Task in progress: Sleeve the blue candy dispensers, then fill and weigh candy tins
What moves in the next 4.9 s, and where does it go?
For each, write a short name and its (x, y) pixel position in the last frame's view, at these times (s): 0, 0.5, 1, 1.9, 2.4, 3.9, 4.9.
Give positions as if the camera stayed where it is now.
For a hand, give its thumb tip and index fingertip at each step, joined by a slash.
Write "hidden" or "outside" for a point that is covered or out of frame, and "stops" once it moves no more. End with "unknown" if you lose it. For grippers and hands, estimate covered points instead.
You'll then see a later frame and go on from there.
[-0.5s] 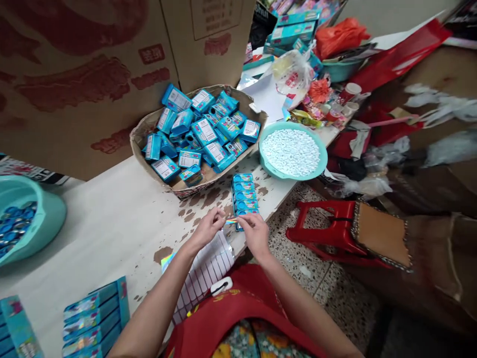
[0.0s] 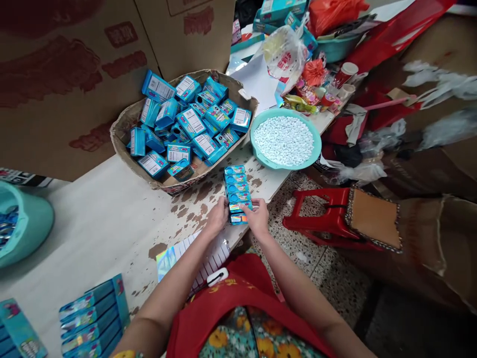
white sticker backing sheet with a few holographic labels: (195, 259) (184, 271) (178, 279) (184, 275) (180, 277) (190, 267) (189, 273)
left hand: (229, 209)/(230, 206) (165, 247)/(166, 248) (157, 274)/(161, 275) (155, 265)/(153, 272) (157, 256)/(161, 255) (158, 265)/(153, 261) (151, 261)/(154, 263)
right hand: (243, 205)/(251, 200) (199, 245)/(206, 223) (172, 263)/(168, 254) (168, 274)/(158, 260) (171, 260)/(172, 262) (207, 246)/(210, 229) (169, 261)/(164, 250)

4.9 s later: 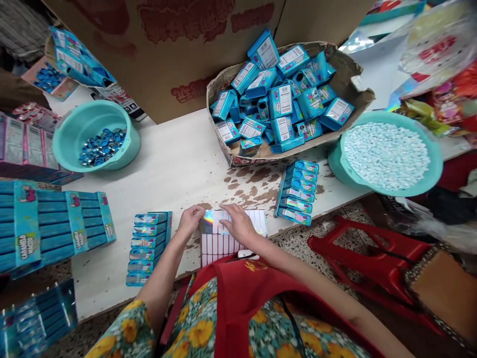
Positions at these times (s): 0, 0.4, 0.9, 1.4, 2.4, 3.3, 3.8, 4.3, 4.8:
white sticker backing sheet with a few holographic labels: (230, 237) (230, 238) (230, 235) (226, 240) (245, 233) (230, 235) stops
left hand: (205, 211)/(205, 214) (209, 217)/(208, 212) (205, 214)/(204, 217) (227, 208)/(228, 205) (286, 187)/(282, 179) (202, 214)/(200, 220) (200, 210)/(199, 217) (269, 189)/(268, 190) (297, 166)/(297, 165)
right hand: (221, 218)/(219, 208) (211, 224)/(209, 214) (212, 223)/(205, 218) (234, 209)/(237, 213) (320, 184)/(326, 179) (205, 225)/(200, 213) (204, 226)/(203, 227) (278, 189)/(279, 192) (312, 170)/(313, 172)

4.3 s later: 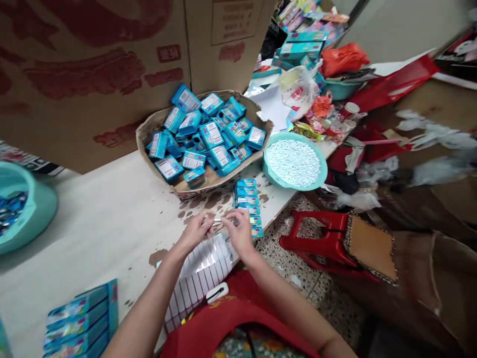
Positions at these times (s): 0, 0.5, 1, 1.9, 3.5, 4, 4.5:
white sticker backing sheet with a few holographic labels: (200, 276) (200, 276) (200, 276) (175, 287) hidden hidden hidden
left hand: (216, 220)/(217, 221) (238, 189)/(239, 188) (204, 217)/(200, 218) (123, 289)/(122, 286) unknown
right hand: (225, 218)/(226, 220) (250, 189)/(252, 190) (256, 218)/(257, 212) (229, 268)/(220, 259) unknown

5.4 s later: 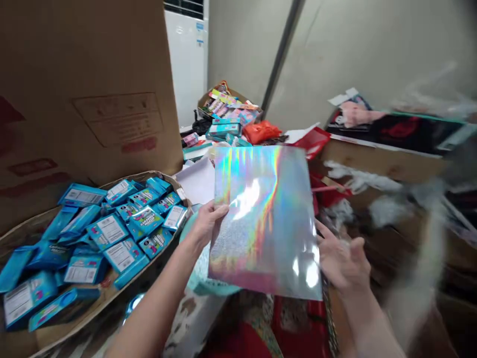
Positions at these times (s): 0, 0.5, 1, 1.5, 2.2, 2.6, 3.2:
full holographic sticker sheet: (265, 221) outside hidden outside outside outside outside
left hand: (232, 207)/(228, 205) outside/(189, 350) unknown
right hand: (346, 234)/(308, 223) outside/(323, 330) outside outside outside outside outside

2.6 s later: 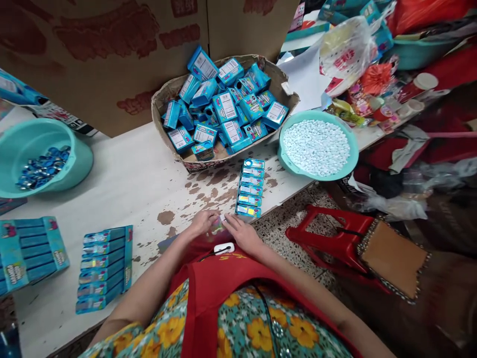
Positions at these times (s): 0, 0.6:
full holographic sticker sheet: (205, 243) (216, 232)
left hand: (218, 217)/(218, 222) (238, 193)/(238, 198)
right hand: (233, 231)/(222, 224) (248, 191)/(247, 194)

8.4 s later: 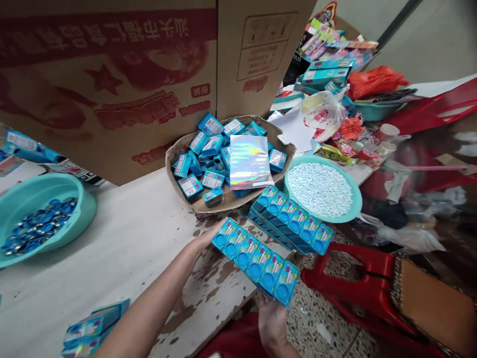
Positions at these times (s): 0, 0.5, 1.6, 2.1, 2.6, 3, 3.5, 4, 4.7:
full holographic sticker sheet: (250, 162) (252, 161) outside (212, 334) (205, 321) (211, 318) (240, 342) (236, 339) (217, 336)
row of six blue candy dispensers: (255, 261) (270, 258) (251, 245) (245, 246) stops
left hand: (229, 220)/(237, 227) (257, 163)/(265, 153) (165, 356)/(171, 338) (201, 322)/(202, 325) (225, 300)/(222, 300) (224, 296)/(223, 299) (262, 329)/(262, 322) (257, 291)/(248, 285) (222, 309)/(222, 314)
right hand: (285, 289)/(279, 272) (280, 284)/(283, 262) (252, 268)/(259, 256) (254, 323)/(252, 303) (232, 304)/(226, 292) (237, 317)/(235, 317) (274, 318)/(273, 320) (271, 272)/(277, 263) (230, 325)/(222, 305)

